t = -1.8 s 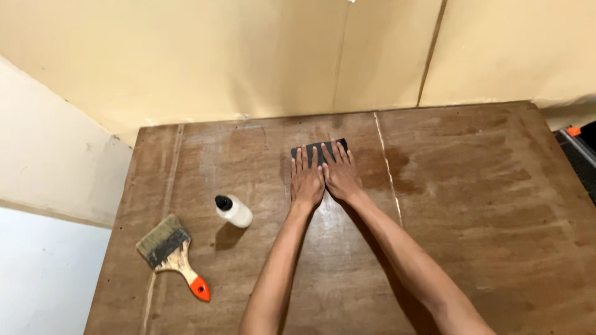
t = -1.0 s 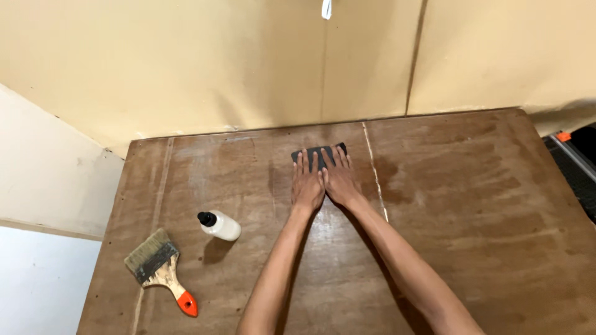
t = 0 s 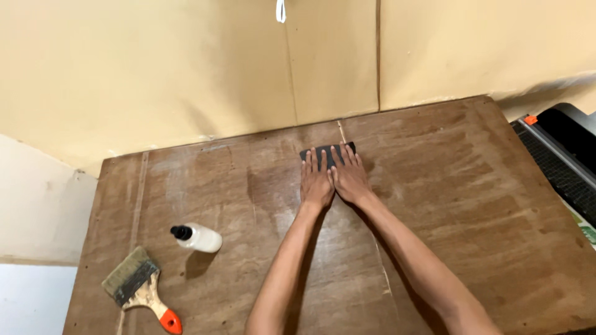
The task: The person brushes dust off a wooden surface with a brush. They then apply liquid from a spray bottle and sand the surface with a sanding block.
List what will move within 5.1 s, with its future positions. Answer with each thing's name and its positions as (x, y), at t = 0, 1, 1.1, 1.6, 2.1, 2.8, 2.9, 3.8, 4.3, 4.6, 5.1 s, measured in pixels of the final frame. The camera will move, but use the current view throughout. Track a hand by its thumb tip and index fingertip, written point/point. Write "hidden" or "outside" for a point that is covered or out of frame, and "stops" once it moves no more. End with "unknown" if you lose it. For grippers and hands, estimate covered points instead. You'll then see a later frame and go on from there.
dark gray sanding pad: (330, 164) (354, 184) (354, 182) (351, 182) (372, 203) (355, 139) (354, 134) (370, 226) (357, 165) (348, 136) (342, 157)
left hand: (331, 170)/(322, 152) (362, 198)/(350, 180) (363, 201)/(351, 183) (334, 195)/(338, 183) (371, 212)/(364, 189) (358, 146)/(349, 130) (357, 144)/(347, 128) (375, 236)/(364, 212) (359, 173)/(349, 155) (351, 145)/(342, 128) (345, 165)/(334, 147)
right hand: (332, 168)/(334, 148) (361, 200)/(364, 177) (363, 200)/(365, 177) (364, 200)/(363, 192) (383, 215)/(389, 191) (359, 147)/(365, 129) (357, 144)/(364, 127) (375, 237)/(382, 213) (358, 173)/(364, 154) (351, 145)/(357, 127) (344, 166)/(350, 146)

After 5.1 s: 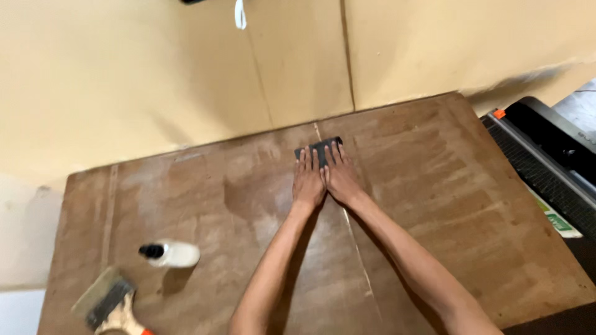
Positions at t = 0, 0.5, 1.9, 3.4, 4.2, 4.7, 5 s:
dark gray sanding pad: (321, 159) (307, 232) (270, 230) (235, 194) (236, 206) (228, 171) (232, 179)
left hand: (324, 167)/(313, 150) (309, 245)/(300, 221) (276, 241)/(260, 221) (239, 202)/(223, 187) (241, 213)/(224, 197) (230, 177)/(215, 163) (235, 187)/(219, 172)
right hand: (324, 168)/(329, 147) (311, 243)/(315, 215) (277, 241)/(277, 213) (243, 201)/(239, 177) (245, 211)/(242, 187) (234, 175)/(232, 153) (240, 185)/(238, 162)

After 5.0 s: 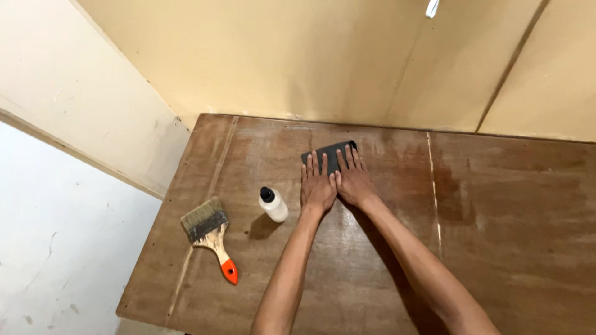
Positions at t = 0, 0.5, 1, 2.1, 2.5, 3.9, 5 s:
dark gray sanding pad: (332, 166) (347, 237) (378, 218) stops
white spray bottle with black cap: (274, 205) (274, 205) (274, 205) (323, 187) (319, 179) (386, 159) (316, 162)
left hand: (333, 173)/(322, 154) (348, 250)/(338, 221) (297, 209)/(245, 206) (334, 174)/(314, 141) (328, 172)/(329, 145) (410, 148)/(424, 128) (327, 149)/(332, 127)
right hand: (336, 173)/(340, 151) (352, 248)/(358, 220) (353, 258)/(361, 229) (379, 227)/(395, 201) (379, 227)/(395, 202) (379, 227)/(396, 204) (378, 226)/(394, 200)

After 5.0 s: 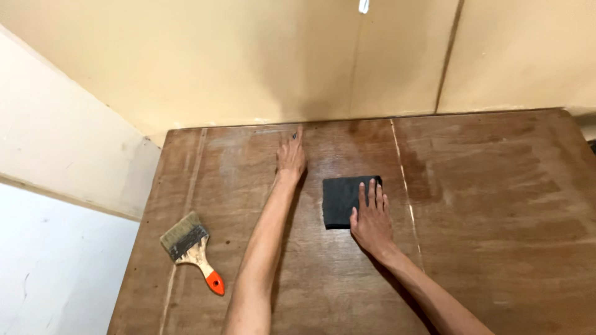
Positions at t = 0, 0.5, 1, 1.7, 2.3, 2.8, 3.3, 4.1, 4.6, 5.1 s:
dark gray sanding pad: (352, 202) (352, 202) (352, 202) (352, 202) (323, 196) (319, 169) (316, 136) (329, 185) (339, 188) (341, 136)
white spray bottle with black cap: (288, 158) (300, 160) (316, 163) (237, 195) stops
left hand: (297, 145)/(298, 122) (301, 161)/(307, 139) (329, 155)/(314, 121) (249, 183)/(219, 171) (311, 207)/(308, 185) (315, 174)/(305, 156) (312, 141)/(303, 125) (330, 193)/(320, 173) (340, 201)/(334, 181) (343, 145)/(338, 128)
right hand: (354, 211)/(364, 183) (354, 210)/(365, 184) (352, 210)/(362, 184) (343, 208)/(351, 182) (321, 207)/(326, 181) (319, 177)/(320, 156) (313, 142)/(316, 125) (332, 195)/(334, 174) (344, 200)/(346, 178) (344, 146)/(348, 128)

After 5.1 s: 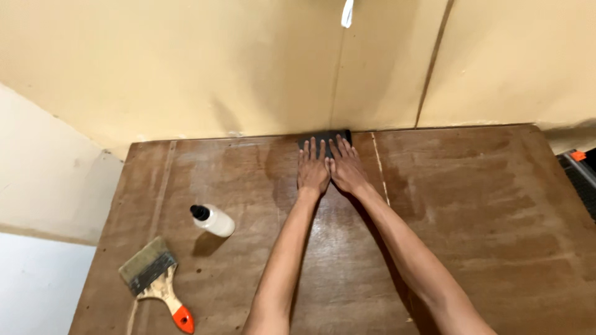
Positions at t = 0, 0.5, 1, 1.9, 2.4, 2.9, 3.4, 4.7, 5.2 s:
dark gray sanding pad: (326, 149) (332, 152) (364, 212) (370, 146) (374, 154) (363, 246) (341, 215) (310, 166) (306, 239)
left hand: (328, 158)/(322, 140) (336, 162)/(328, 143) (368, 226)/(362, 201) (370, 157)/(365, 137) (376, 165)/(371, 144) (366, 266)/(360, 237) (341, 230)/(333, 207) (312, 176)/(302, 158) (307, 255)/(295, 232)
right hand: (329, 159)/(332, 140) (339, 164)/(340, 144) (371, 227)/(373, 202) (373, 157)/(378, 138) (379, 166)/(384, 146) (369, 263)/(373, 234) (343, 229)/(347, 203) (313, 177)/(317, 156) (310, 257)/(311, 228)

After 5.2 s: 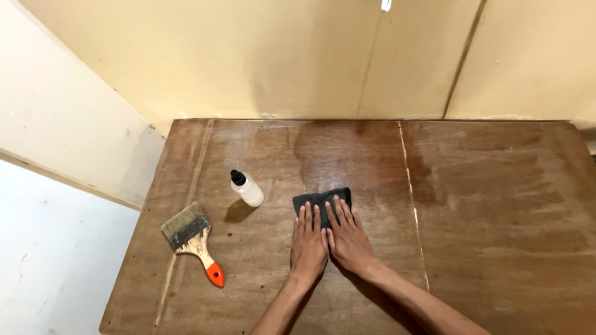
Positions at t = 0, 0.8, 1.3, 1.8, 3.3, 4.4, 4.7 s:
dark gray sanding pad: (323, 215) (296, 131) (301, 148) (321, 226) (309, 141) (345, 169) (342, 137)
left hand: (324, 229)/(314, 207) (298, 139)/(288, 124) (303, 157)/(292, 141) (321, 241)/(312, 216) (311, 153)/(302, 134) (346, 179)/(338, 160) (342, 148)/(335, 130)
right hand: (326, 231)/(329, 204) (298, 140)/(300, 123) (304, 158)/(306, 140) (326, 243)/(327, 215) (313, 152)/(315, 133) (347, 180)/(349, 159) (344, 148)/(347, 128)

